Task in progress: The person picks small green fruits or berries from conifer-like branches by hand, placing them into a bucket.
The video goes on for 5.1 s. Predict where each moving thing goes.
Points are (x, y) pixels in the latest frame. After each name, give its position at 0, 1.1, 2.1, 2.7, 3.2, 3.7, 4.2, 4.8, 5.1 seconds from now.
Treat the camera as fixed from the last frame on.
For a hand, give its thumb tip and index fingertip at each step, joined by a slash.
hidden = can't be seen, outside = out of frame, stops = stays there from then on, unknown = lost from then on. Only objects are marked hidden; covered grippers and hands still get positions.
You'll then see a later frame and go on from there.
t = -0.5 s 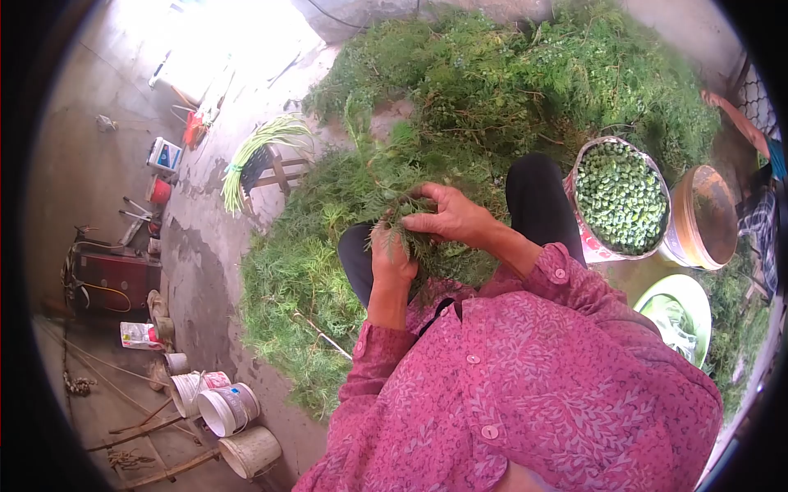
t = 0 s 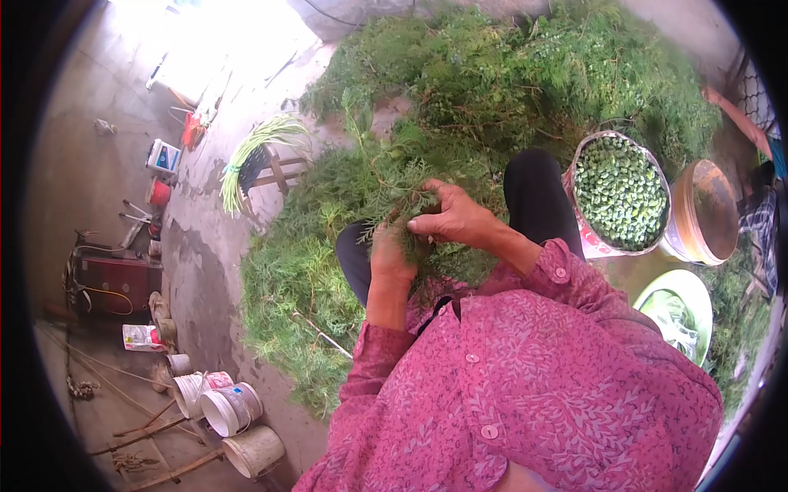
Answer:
green conifer branch: (400, 212) (357, 199) (361, 176) (389, 198) (388, 204) (393, 203) (381, 201) (391, 199) (379, 200)
handful of small green berries: hidden (472, 192) (494, 199) hidden hidden (420, 207) (440, 213) (434, 216) (468, 215)
left hand: (402, 208)/(409, 199) (345, 192)/(360, 193) (343, 179)/(355, 179) (392, 203)/(401, 199) (393, 209)/(398, 206) (412, 216)/(413, 209) (400, 208)/(398, 213) (411, 208)/(408, 210) (394, 212)/(394, 214)
right hand: (411, 220)/(405, 198) (474, 171)/(466, 177) (489, 178)/(487, 195) (423, 227)/(433, 228) (428, 232)/(431, 230) (431, 215)/(420, 199) (439, 209)/(436, 203) (430, 203)/(428, 200) (461, 202)/(456, 204)

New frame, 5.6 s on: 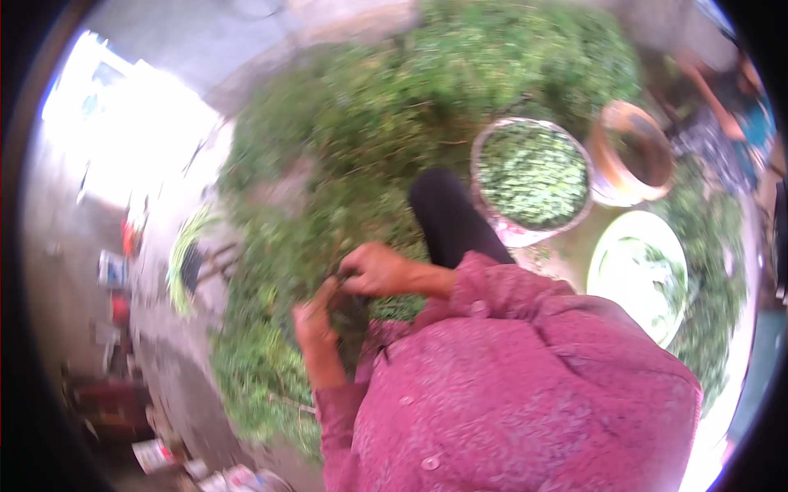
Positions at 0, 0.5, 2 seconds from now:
green conifer branch: (318, 268) (328, 258) (295, 282)
handful of small green berries: (428, 209) (478, 157) (384, 219)
left hand: (332, 282)/(327, 275) (341, 279)/(327, 267) (325, 292)/(311, 285)
right hand: (348, 287)/(343, 275) (470, 163)/(470, 156) (369, 205)/(369, 201)

